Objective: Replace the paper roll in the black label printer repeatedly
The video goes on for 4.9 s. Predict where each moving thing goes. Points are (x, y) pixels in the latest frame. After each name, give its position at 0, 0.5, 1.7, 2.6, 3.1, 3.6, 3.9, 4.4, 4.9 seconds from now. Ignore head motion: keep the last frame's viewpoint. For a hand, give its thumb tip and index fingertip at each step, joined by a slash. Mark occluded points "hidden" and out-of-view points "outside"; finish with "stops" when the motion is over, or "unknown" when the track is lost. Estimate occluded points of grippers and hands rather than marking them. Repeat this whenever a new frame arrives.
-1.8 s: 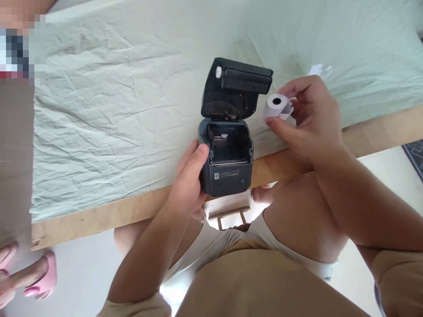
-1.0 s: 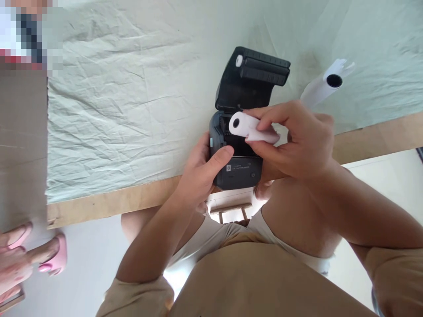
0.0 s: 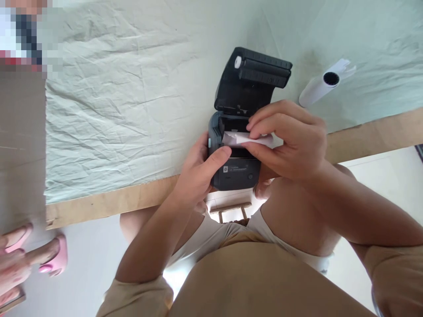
black label printer: (235, 151) (233, 137) (231, 146) (230, 145) (233, 144) (237, 139) stops
thick white paper roll with small core: (246, 139) (238, 150) hidden hidden hidden (240, 142) (333, 76) (278, 108) (286, 106)
left hand: (236, 138)/(230, 138) (240, 155)/(219, 124) (213, 121)/(223, 128) (211, 118)/(222, 129) (216, 123)/(218, 137) (219, 122)/(223, 138) (213, 120)/(219, 138) (212, 117)/(222, 135) (219, 120)/(224, 135)
right hand: (240, 142)/(250, 145) (268, 140)/(272, 124) (241, 145)/(236, 111) (244, 142)/(242, 111) (252, 132)/(253, 110) (237, 142)/(233, 136) (299, 95)/(299, 75) (262, 123)/(269, 100) (301, 99)/(314, 68)

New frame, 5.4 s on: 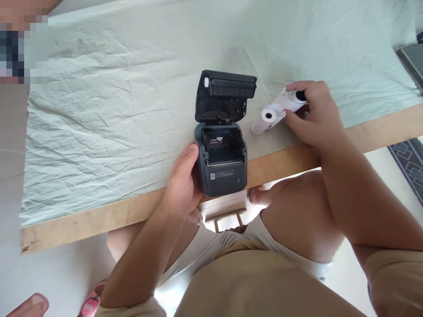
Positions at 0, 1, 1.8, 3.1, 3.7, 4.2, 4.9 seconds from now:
thin white paper roll with wide black core: (293, 100) (241, 142) (217, 162) hidden (220, 157) (326, 82) (303, 99)
left hand: (209, 137)/(212, 146) (223, 146)/(216, 141) (229, 161)/(213, 146) (197, 133)/(207, 145) (195, 134)/(207, 144) (195, 134)/(205, 146) (193, 130)/(209, 143)
right hand: (284, 115)/(283, 90) (236, 142)/(240, 117) (243, 164)/(244, 158) (231, 165)/(257, 146) (231, 134)/(236, 140) (313, 78)/(317, 74) (283, 115)/(298, 87)

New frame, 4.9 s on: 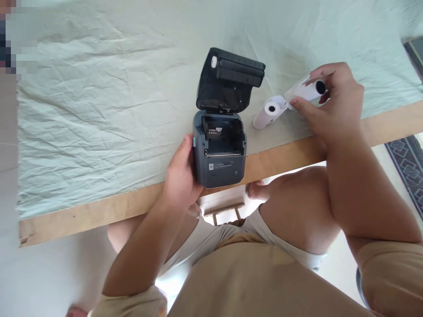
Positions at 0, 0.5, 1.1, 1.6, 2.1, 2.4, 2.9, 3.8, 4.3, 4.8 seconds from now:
thick white paper roll with small core: (268, 113) (268, 113) (263, 122) (279, 105) (224, 140) (225, 153) (226, 152) hidden hidden (226, 146)
left hand: (194, 122)/(210, 136) (193, 119)/(211, 136) (196, 120)/(215, 137) (223, 138)/(218, 136) (223, 143)/(217, 140) (218, 141)/(214, 140) (229, 164)/(211, 135) (215, 134)/(216, 133) (203, 131)/(205, 146) (195, 126)/(209, 138)
right hand: (285, 109)/(301, 79) (258, 128)/(256, 97) (257, 130)/(248, 114) (262, 128)/(267, 98) (230, 137)/(231, 147) (229, 169)/(233, 180) (254, 140)/(266, 103) (232, 153)/(225, 117) (232, 162)/(231, 121) (239, 129)/(236, 137)

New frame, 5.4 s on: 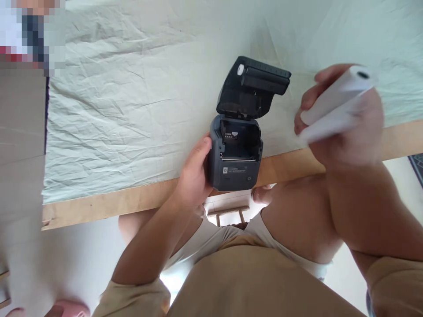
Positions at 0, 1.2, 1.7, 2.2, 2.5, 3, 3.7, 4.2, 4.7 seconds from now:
thick white paper roll with small core: (336, 97) (285, 118) stops
thin white paper roll with wide black core: hidden (320, 99) (314, 127) (248, 133) (241, 138) (238, 151) hidden hidden hidden
left hand: (216, 126)/(226, 139) (212, 132)/(224, 138) (225, 129)/(232, 139) (238, 139)/(228, 137) (239, 139)/(231, 135) (235, 146)/(229, 140) (244, 158)/(229, 137) (234, 139)/(229, 136) (221, 127)/(216, 155)
right hand: (318, 113)/(302, 98) (301, 110)/(312, 93) (282, 148)/(286, 116) (253, 140)/(249, 137) (250, 137)/(240, 143) (236, 176)/(239, 176) (249, 151)/(279, 157) (241, 152)/(274, 149) (239, 169)/(274, 153)

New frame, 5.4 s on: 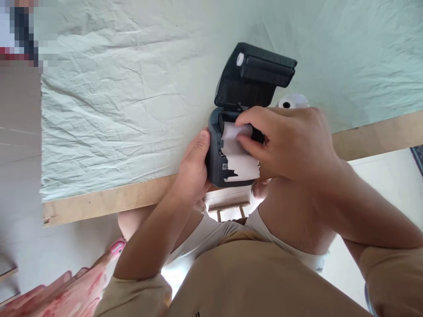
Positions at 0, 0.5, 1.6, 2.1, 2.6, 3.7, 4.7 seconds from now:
thick white paper roll with small core: (288, 104) (288, 104) (288, 104) (277, 117) (266, 133) (239, 149) hidden
thin white paper roll with wide black core: (238, 138) (369, 70) (325, 83) stops
right hand: (248, 131)/(243, 132) (398, 64)/(350, 41) (282, 121)/(278, 93) (274, 128)/(265, 110) (251, 141)/(247, 120) (276, 127)/(264, 83) (243, 144)/(235, 106)

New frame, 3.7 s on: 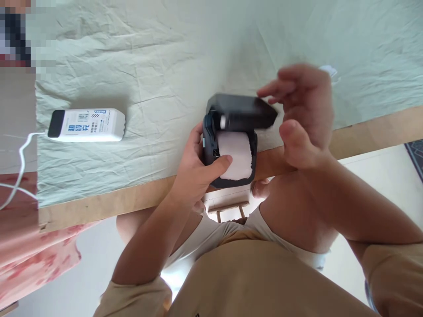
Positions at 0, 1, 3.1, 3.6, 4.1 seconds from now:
thick white paper roll with small core: (234, 150) hidden (309, 93) (274, 109) (277, 110)
thin white paper roll with wide black core: (329, 72) (329, 72) (329, 72) (329, 72) (311, 89)
left hand: (237, 152)/(215, 125) (200, 120)/(221, 126) (203, 123)/(218, 136) (201, 119)/(223, 134) unknown
right hand: (269, 127)/(256, 85) (238, 144)/(230, 107) (276, 93)/(290, 99) (258, 124)/(269, 99) (296, 103)/(304, 79)

